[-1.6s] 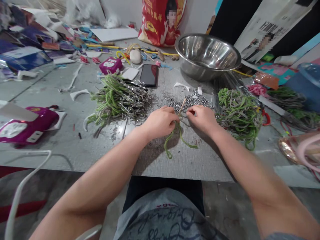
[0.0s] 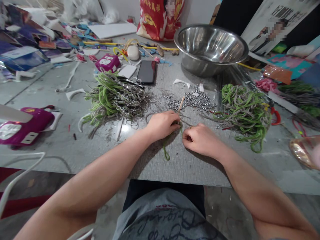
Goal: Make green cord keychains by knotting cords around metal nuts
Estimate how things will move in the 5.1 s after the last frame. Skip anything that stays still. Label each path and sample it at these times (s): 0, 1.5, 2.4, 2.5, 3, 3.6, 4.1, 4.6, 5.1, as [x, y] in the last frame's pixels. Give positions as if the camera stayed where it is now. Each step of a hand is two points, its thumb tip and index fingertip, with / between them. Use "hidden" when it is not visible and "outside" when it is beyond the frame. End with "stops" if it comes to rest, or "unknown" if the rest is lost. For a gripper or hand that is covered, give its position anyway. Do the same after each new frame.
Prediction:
left hand: [178, 125]/[177, 123] [185, 124]/[181, 129] [184, 120]/[177, 127] [184, 120]/[174, 128] [182, 120]/[179, 125] [173, 123]/[176, 124] [174, 124]/[176, 124] stops
right hand: [184, 139]/[186, 144] [195, 112]/[197, 115] [185, 124]/[178, 119] [186, 123]/[180, 122] [183, 121]/[180, 120] [183, 123]/[183, 125] [184, 124]/[184, 126] [181, 123]/[182, 126] [179, 127]/[180, 123]

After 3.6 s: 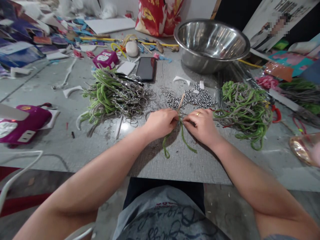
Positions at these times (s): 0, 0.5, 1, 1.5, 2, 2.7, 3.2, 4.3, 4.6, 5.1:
green and grey knotted cord keychain: [181, 124] [181, 123] [180, 124] [180, 124] [177, 123] [177, 122] [173, 122] [172, 127] [176, 123] [178, 124]
left hand: [173, 121]/[176, 122] [174, 122]/[176, 122] [175, 122]/[176, 122] [176, 123]/[177, 123] [162, 120]/[163, 121] [149, 121]/[150, 120] [151, 113]/[149, 110] [162, 110]/[167, 106] [172, 117]/[175, 115] [174, 119]/[177, 117]
right hand: [183, 121]/[183, 123] [184, 122]/[184, 124] [181, 121]/[182, 124] [179, 125]/[180, 121] [180, 125]/[181, 124] [180, 125]/[181, 124] [173, 141]/[165, 128] [170, 144]/[165, 128] [172, 131]/[180, 127] [175, 128]/[181, 127]

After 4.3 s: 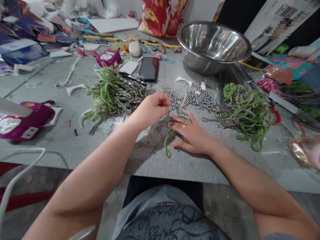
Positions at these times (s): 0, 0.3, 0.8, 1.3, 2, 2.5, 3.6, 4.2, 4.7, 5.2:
green and grey knotted cord keychain: [174, 127] [178, 123] [180, 124] stops
left hand: [165, 110]/[169, 106] [174, 117]/[177, 115] [176, 119]/[179, 117] [176, 120]/[181, 120] [178, 119]/[183, 119] [183, 121]/[190, 115] [181, 118]/[184, 121] [175, 122]/[177, 125] stops
right hand: [171, 144]/[167, 128] [174, 130]/[181, 127] [177, 128]/[182, 127] [174, 130]/[185, 127] [184, 121]/[189, 129] [187, 119]/[191, 129] [185, 117]/[187, 123] [183, 125]/[182, 122] [181, 125]/[182, 124] [184, 124]/[184, 125]

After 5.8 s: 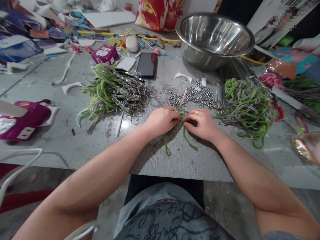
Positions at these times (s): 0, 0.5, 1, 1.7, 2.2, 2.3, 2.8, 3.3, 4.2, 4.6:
right hand: [184, 123]/[183, 124] [186, 121]/[184, 124] [201, 110]/[198, 114] [215, 103]/[213, 107] [202, 110]/[196, 111] [195, 116]/[187, 119] [188, 124]/[181, 121] [187, 127]/[181, 126] [183, 118]/[181, 120] [183, 124]/[180, 122]

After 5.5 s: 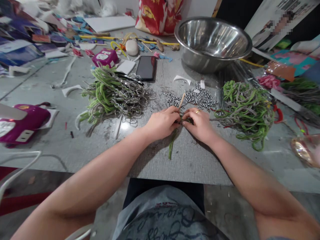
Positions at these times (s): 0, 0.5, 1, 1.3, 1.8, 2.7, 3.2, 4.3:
left hand: [177, 124]/[178, 122] [177, 124]/[178, 122] [180, 127]/[179, 124] [180, 127]/[179, 124] [182, 124]/[181, 124] [174, 118]/[180, 119] [189, 120]/[188, 107] [184, 120]/[186, 115]
right hand: [182, 121]/[182, 120] [184, 133]/[180, 111] [186, 140]/[180, 111] [186, 123]/[183, 124] [184, 127]/[183, 129] [169, 155]/[173, 156] [184, 119]/[186, 118] [188, 114]/[190, 123]

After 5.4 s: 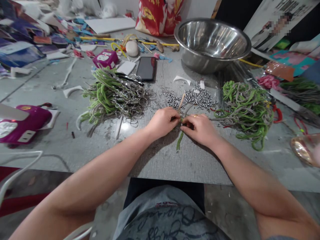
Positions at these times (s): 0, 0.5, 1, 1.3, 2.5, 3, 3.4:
left hand: [177, 120]/[179, 122] [177, 125]/[179, 126] [176, 124]/[178, 127] [176, 124]/[177, 127] [178, 122]/[178, 124] [177, 123]/[178, 117] [180, 133]/[178, 114]
right hand: [180, 127]/[183, 126] [181, 128]/[183, 128] [181, 127]/[183, 128] [181, 130]/[182, 133] [180, 133]/[183, 138] [184, 132]/[180, 133] [180, 129]/[178, 114]

